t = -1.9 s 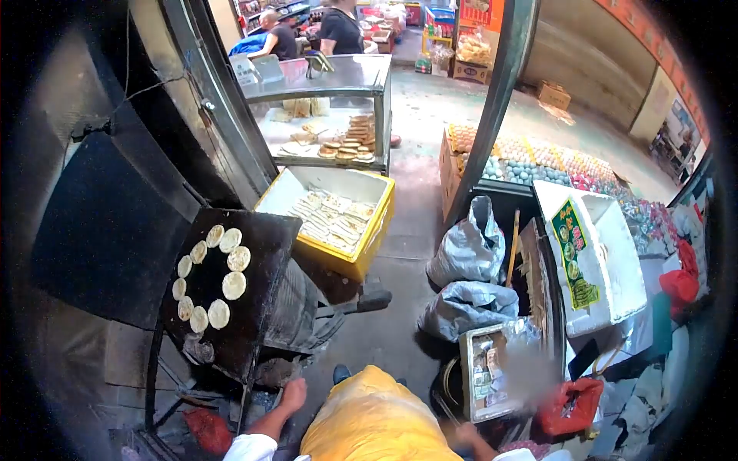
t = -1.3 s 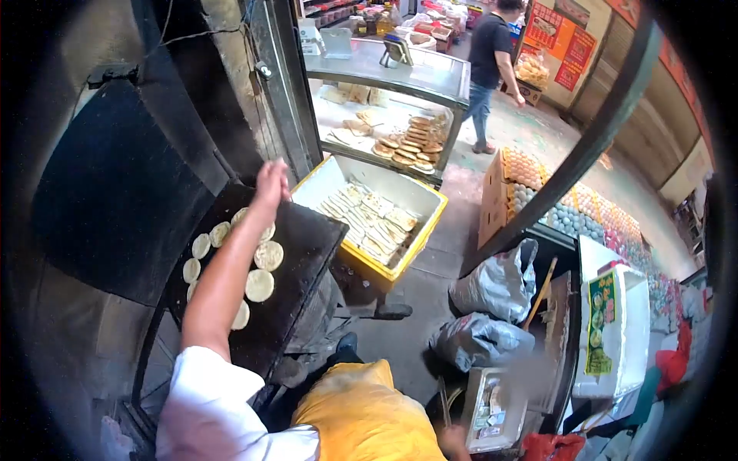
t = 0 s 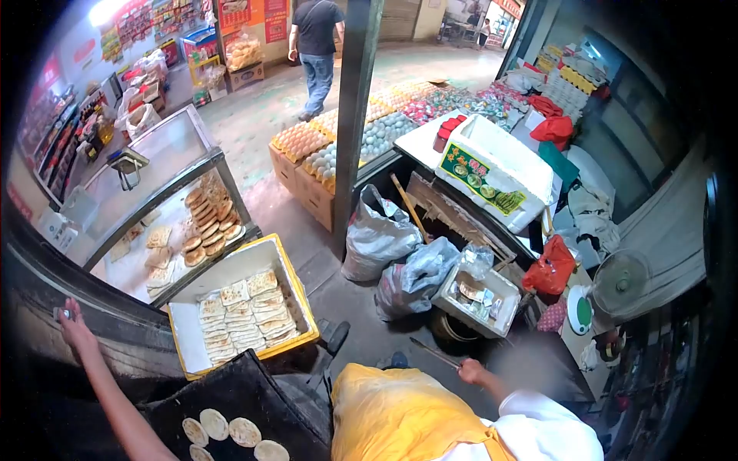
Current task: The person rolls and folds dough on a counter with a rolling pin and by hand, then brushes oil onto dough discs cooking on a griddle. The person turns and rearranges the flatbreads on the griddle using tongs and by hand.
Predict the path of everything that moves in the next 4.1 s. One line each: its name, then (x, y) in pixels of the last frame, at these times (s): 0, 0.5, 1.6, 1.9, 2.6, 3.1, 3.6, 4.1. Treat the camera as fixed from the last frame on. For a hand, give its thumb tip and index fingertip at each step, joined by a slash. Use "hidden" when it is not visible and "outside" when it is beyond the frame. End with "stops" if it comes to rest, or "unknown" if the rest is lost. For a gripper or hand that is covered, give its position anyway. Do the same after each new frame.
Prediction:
metal tongs: (437, 353) (426, 352) (496, 329) (542, 338) (556, 277) stops
pink polka-dot cloth: (552, 317) (552, 317) (552, 317) (552, 317) (552, 317) (558, 312) (537, 367) (547, 395)
left hand: (61, 308)/(67, 301) (103, 306)/(117, 299) (473, 412)/(463, 407) (496, 433)/(491, 429) (488, 423)/(484, 425) (508, 397)/(500, 399) (536, 351)/(534, 344) (527, 383)/(524, 363)
right hand: (458, 370)/(460, 370) (450, 366)/(452, 366) (509, 355)/(505, 361) (541, 365)/(536, 372) (564, 313)/(562, 314) (563, 311)/(562, 311) (558, 393)/(560, 386) (584, 435)/(584, 431)

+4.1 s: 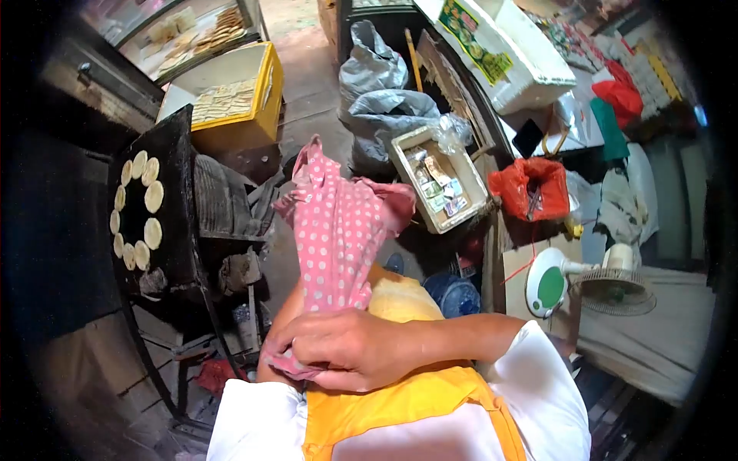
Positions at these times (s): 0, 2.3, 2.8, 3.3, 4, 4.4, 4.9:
pink polka-dot cloth: (337, 236) (394, 221) (386, 221) (313, 214) (406, 181) (338, 253) (324, 240)
left hand: (326, 195)/(353, 177) (390, 240)/(393, 188) (370, 262)/(372, 227) (277, 144)/(383, 91) (321, 208)/(353, 177) (334, 195)/(359, 158) (355, 208)/(358, 175)
right hand: (313, 368)/(314, 358) (360, 249)/(345, 198) (365, 221)/(353, 203) (347, 225)/(337, 205) (375, 227)/(368, 204) (361, 192)/(331, 169) (337, 297)/(328, 245)

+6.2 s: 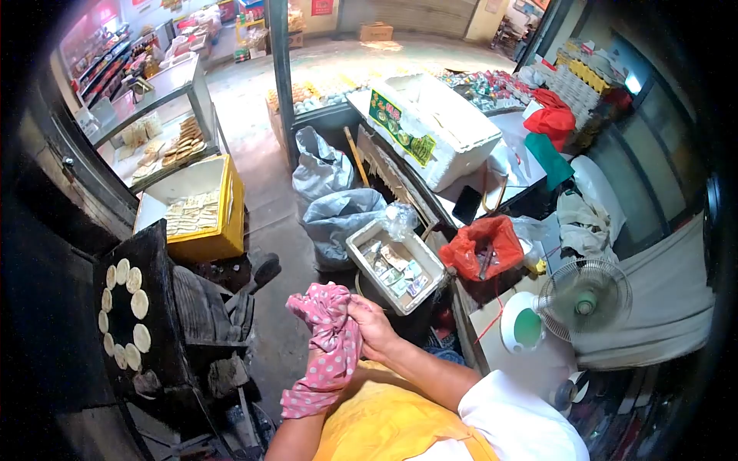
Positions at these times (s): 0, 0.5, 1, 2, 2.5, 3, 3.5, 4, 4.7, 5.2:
pink polka-dot cloth: (325, 343) (310, 325) (315, 334) (482, 300) stops
left hand: (345, 322)/(344, 302) (283, 323)/(306, 309) (313, 317)/(308, 307) (381, 278)/(384, 275) (475, 425)/(540, 366) unknown
right hand: (345, 299)/(332, 296) (316, 318)/(296, 317) (317, 320)/(313, 307) (505, 293)/(507, 292) (600, 303)/(606, 266) (617, 323)/(633, 283) (674, 321)/(696, 281) (632, 348)/(668, 314) (454, 452)/(458, 456) (437, 329)/(438, 320)

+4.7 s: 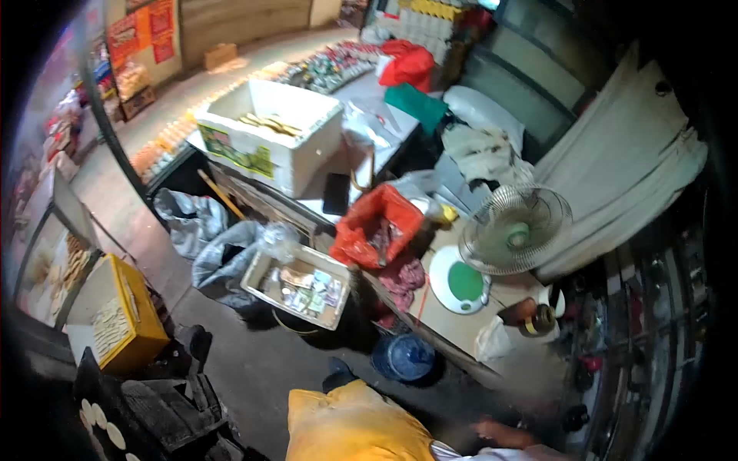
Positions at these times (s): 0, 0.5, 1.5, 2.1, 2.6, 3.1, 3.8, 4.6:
metal tongs: (382, 242) (382, 242) hidden hidden hidden (161, 389) (110, 430) outside
left hand: (267, 454)/(267, 457) (265, 358)/(260, 354) outside outside unknown
right hand: (466, 427)/(473, 428) (360, 346)/(358, 335) (370, 233)/(374, 227) (357, 266)/(362, 264) unknown

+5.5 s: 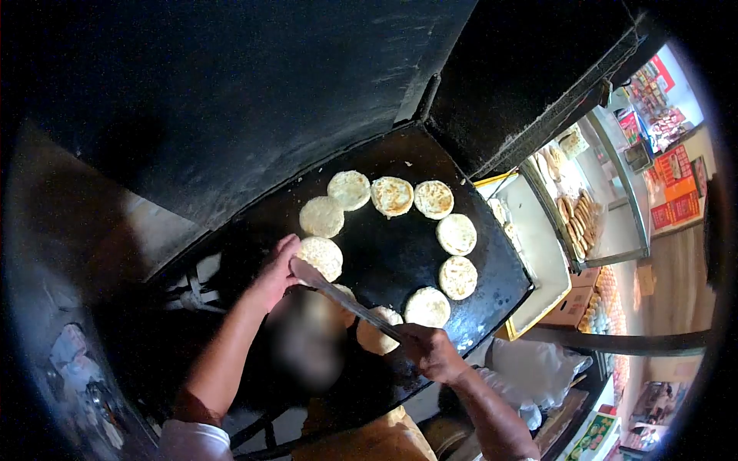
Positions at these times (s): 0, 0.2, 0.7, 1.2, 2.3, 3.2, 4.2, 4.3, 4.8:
metal tongs: (348, 302) (378, 283) (401, 291) (391, 321) (418, 382) (459, 368) (502, 350) (503, 338) (505, 320)
round flatbread: (322, 217) (322, 217) (306, 222) stops
round flatbread: (427, 310) (427, 310) (427, 310) (427, 310) (427, 310) (430, 312) (421, 325) stops
round flatbread: (458, 278) (458, 278) (458, 278) (458, 278) (458, 278) (458, 278) (458, 278) (458, 278) (477, 292)
left hand: (292, 240)/(295, 238) (294, 248)/(284, 234) (310, 255)/(303, 213) (320, 303)/(307, 280) (382, 323)/(365, 302) (459, 312)/(431, 288) (421, 322)/(416, 311) (440, 297)/(432, 286) (472, 271)/(452, 261)
right hand: (413, 344)/(400, 330) (418, 341)/(411, 323) (442, 329)/(438, 320) (451, 362)/(436, 350) (444, 423)/(437, 421) (478, 415)/(471, 408) (511, 389)/(505, 384) (516, 377)/(510, 372) (526, 363)/(520, 357)

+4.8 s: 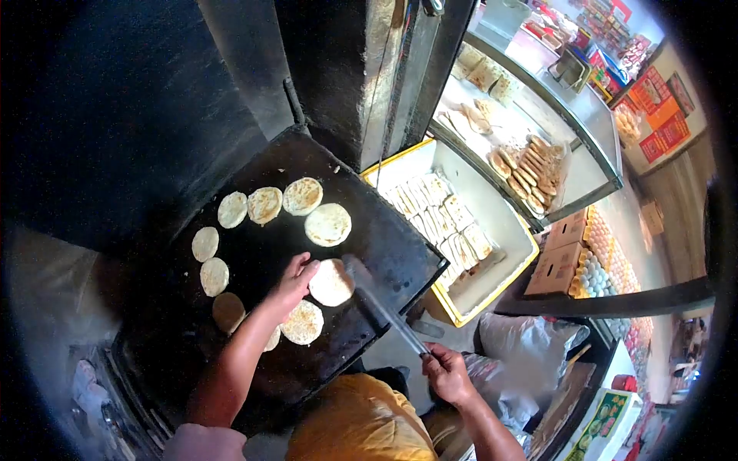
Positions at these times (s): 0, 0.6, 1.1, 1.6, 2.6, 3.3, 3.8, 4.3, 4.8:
metal tongs: (386, 309) (376, 262) (356, 226) (326, 218) (266, 214) (308, 201) (343, 225) (377, 280) (369, 367)
round flatbread: (264, 205) (264, 205) (264, 205) (316, 198) (266, 197) stops
left hand: (315, 261)/(310, 254) (317, 208)/(317, 212) (284, 177)/(289, 185) (281, 179)/(283, 181) (212, 189)/(217, 197) (197, 239)/(190, 232) (217, 288)/(215, 274) (309, 410)/(307, 394) (303, 459)/(301, 451)
right hand: (426, 359)/(420, 352) (418, 310)/(410, 304) (388, 265)/(383, 259) (360, 260)/(357, 253) (297, 249)/(292, 242) (344, 243)/(339, 230) (380, 279)/(376, 260) (406, 337)/(401, 315) (410, 413)/(404, 399)

